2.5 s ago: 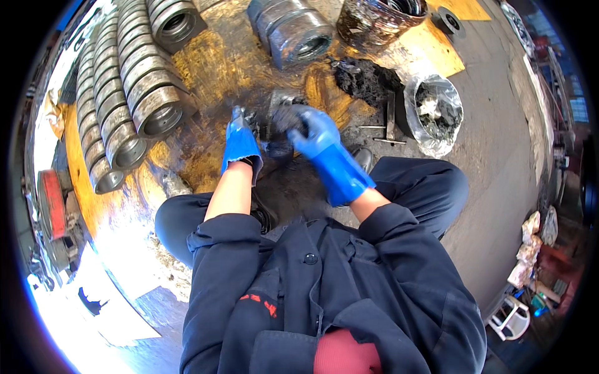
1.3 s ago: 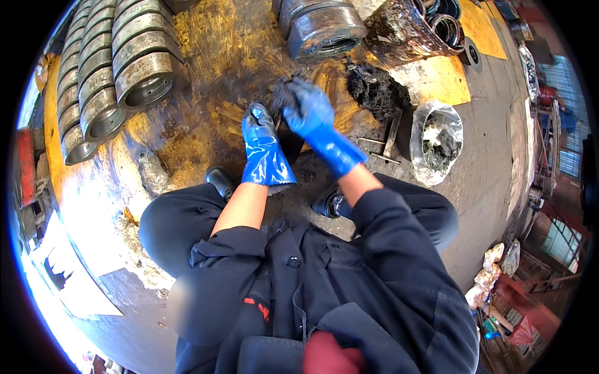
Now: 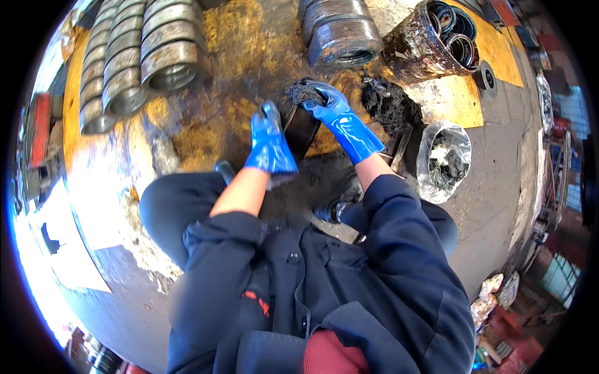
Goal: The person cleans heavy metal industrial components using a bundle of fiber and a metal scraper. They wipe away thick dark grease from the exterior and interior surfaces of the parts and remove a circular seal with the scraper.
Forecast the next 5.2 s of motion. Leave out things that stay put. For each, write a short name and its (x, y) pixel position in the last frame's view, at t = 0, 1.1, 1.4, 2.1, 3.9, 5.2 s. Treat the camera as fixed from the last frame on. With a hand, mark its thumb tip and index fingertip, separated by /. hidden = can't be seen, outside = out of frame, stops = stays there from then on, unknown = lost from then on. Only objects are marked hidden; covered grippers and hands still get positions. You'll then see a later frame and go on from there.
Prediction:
black grease-soaked fiber wad: (303, 93) (281, 151) (297, 155) (269, 155) (293, 105) (297, 82)
left hand: (273, 101)/(272, 106) (177, 98)/(163, 68) (184, 91)/(173, 64) (179, 61)/(177, 45) (209, 33)/(208, 38) (220, 31)/(214, 20)
right hand: (306, 102)/(306, 89) (298, 171)/(294, 164) (299, 174)/(297, 172) (275, 172)/(271, 165) (305, 111)/(291, 103) (293, 87)/(295, 82)

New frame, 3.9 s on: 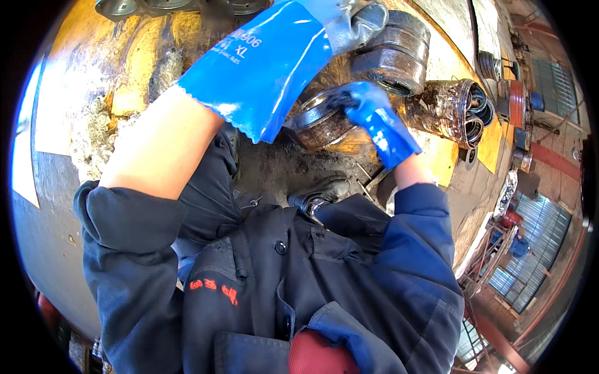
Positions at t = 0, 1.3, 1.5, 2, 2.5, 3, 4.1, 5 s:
greasy round metal housing: (323, 120) (323, 120) (323, 120) (323, 120) (340, 148) (334, 116) (330, 138) (337, 129)
black grease-soaked fiber wad: (339, 98) (347, 80) (325, 100) (345, 107) (339, 86) (317, 83) (341, 99) (287, 129)
left hand: (380, 12)/(359, 7) (392, 21)/(381, 2) (384, 21)/(368, 7) (366, 50)/(365, 29) (346, 87)/(347, 73) (314, 78)/(320, 76) (345, 90)/(349, 89) (289, 129)/(290, 123)
right hand: (346, 109)/(338, 95) (343, 82)/(343, 78) (331, 108)/(326, 96) (360, 102)/(347, 93) (387, 113)/(371, 106) (359, 130)/(344, 119) (366, 159)/(355, 155) (370, 150)/(354, 147)

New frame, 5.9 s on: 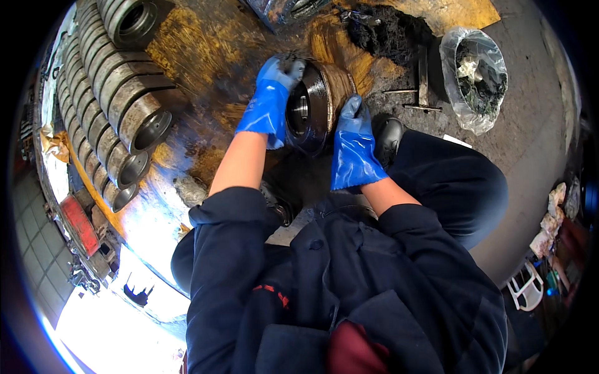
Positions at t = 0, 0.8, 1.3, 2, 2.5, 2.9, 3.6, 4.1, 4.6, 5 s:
greasy round metal housing: (316, 106) (322, 100) (326, 95) (316, 103) (322, 103) (319, 103) (320, 104) (326, 107) (329, 104) (309, 104)
black grease-soaked fiber wad: (294, 65) (282, 121) (294, 100) (300, 113) (301, 82) (309, 108) (303, 121) (279, 53) (284, 84) (271, 134)
left hand: (294, 61)/(294, 58) (286, 127)/(285, 116) (295, 116)/(292, 97) (299, 114)/(297, 116) (294, 97)/(291, 91) (310, 101)/(319, 98) (296, 125)/(305, 115) (286, 63)/(285, 48) (282, 98)/(282, 86) (270, 127)/(274, 117)
right hand: (354, 98)/(350, 101) (364, 96)/(360, 96) (369, 95)/(362, 94) (362, 98)/(355, 99) (360, 98)/(354, 98) (360, 98)/(356, 98) (364, 99)/(358, 99) (371, 99)/(367, 104) (366, 97)/(360, 100) (348, 94)/(344, 98)

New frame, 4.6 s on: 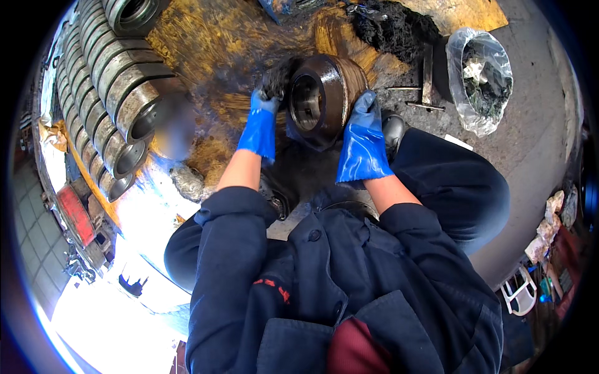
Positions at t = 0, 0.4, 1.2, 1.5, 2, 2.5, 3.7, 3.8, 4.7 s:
greasy round metal housing: (323, 99) (304, 101) (289, 92) (284, 109) stops
black grease-soaked fiber wad: (276, 79) (263, 128) (233, 120) (220, 107) (298, 45) (456, 59) (476, 49) (469, 46) (426, 96)
grayish-white fiber wad: (187, 181) (187, 181) (187, 181) (187, 181) (187, 181) (187, 181) (175, 199) (158, 207) (311, 171)
left hand: (275, 94)/(274, 81) (263, 123)/(267, 113) (232, 115)/(242, 102) (216, 125)/(229, 110) (325, 117)/(331, 91) (90, 213)/(92, 199) (190, 182)/(187, 183) (174, 191)/(174, 187) (208, 140)/(207, 106)
right hand: (362, 91)/(355, 94) (342, 88)/(338, 93) (292, 82)/(290, 83) (265, 99)/(270, 69) (313, 91)/(306, 61) (465, 81)/(467, 63) (478, 61)/(482, 48) (467, 48)/(467, 38) (195, 113)/(221, 104)

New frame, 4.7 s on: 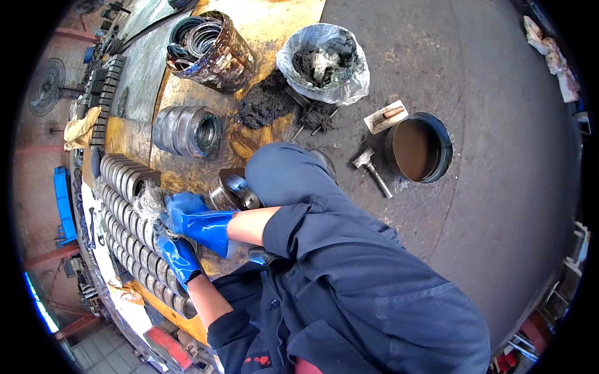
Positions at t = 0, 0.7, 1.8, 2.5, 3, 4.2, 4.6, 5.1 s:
greasy round metal housing: (234, 192) (234, 192) (234, 192) (233, 197) (240, 206) (234, 204) stops
grayish-white fiber wad: (152, 204) (198, 176) (201, 213) (243, 189) (208, 212) (228, 192) (250, 200) (252, 208)
left hand: (174, 222)/(173, 213) (159, 232)/(159, 225) (185, 217)/(192, 207) (205, 205)/(212, 203) (207, 208)/(214, 205) (203, 210)/(209, 208) stops
right hand: (165, 215)/(176, 210) (185, 172)/(200, 176) (193, 235)/(182, 216) (231, 192)/(231, 181) (207, 221)/(190, 213) (222, 199)/(220, 197) (241, 204)/(238, 201) (243, 214)/(238, 210)

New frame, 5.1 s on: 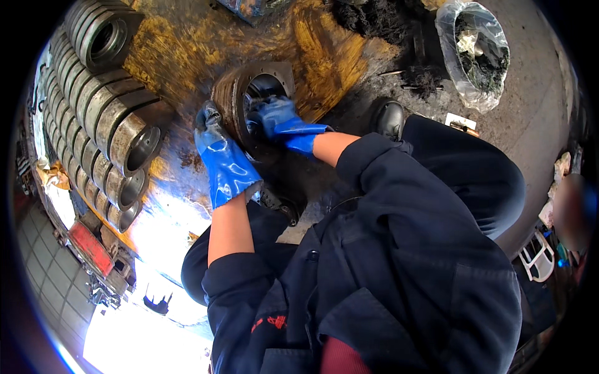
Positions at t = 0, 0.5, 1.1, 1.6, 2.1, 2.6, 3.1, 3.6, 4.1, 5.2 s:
greasy round metal housing: (253, 106) (248, 106) (254, 103) (253, 110) (258, 101) (263, 98) (275, 97) (239, 111) (239, 110) (252, 110)
grayish-white fiber wad: (256, 110) (259, 89) (260, 115) (255, 94) (258, 122) (247, 102) (261, 101) (226, 110) (231, 111) hidden
left hand: (209, 107)/(216, 102) (210, 104)/(218, 100) (215, 99)/(223, 97) (215, 101)/(225, 96) (215, 102)/(221, 99) (210, 106)/(215, 97) (220, 112)/(219, 98) (181, 112)/(197, 108) (180, 111)/(197, 109) (185, 107)/(197, 104)
right hand: (258, 126)/(251, 115) (253, 111)/(252, 101) (261, 130)/(253, 115) (264, 116)/(257, 101) (264, 124)/(258, 119) (251, 106)/(251, 102) (257, 98)/(247, 103) (228, 112)/(229, 108) (237, 134)/(234, 131) (223, 134)/(223, 132)

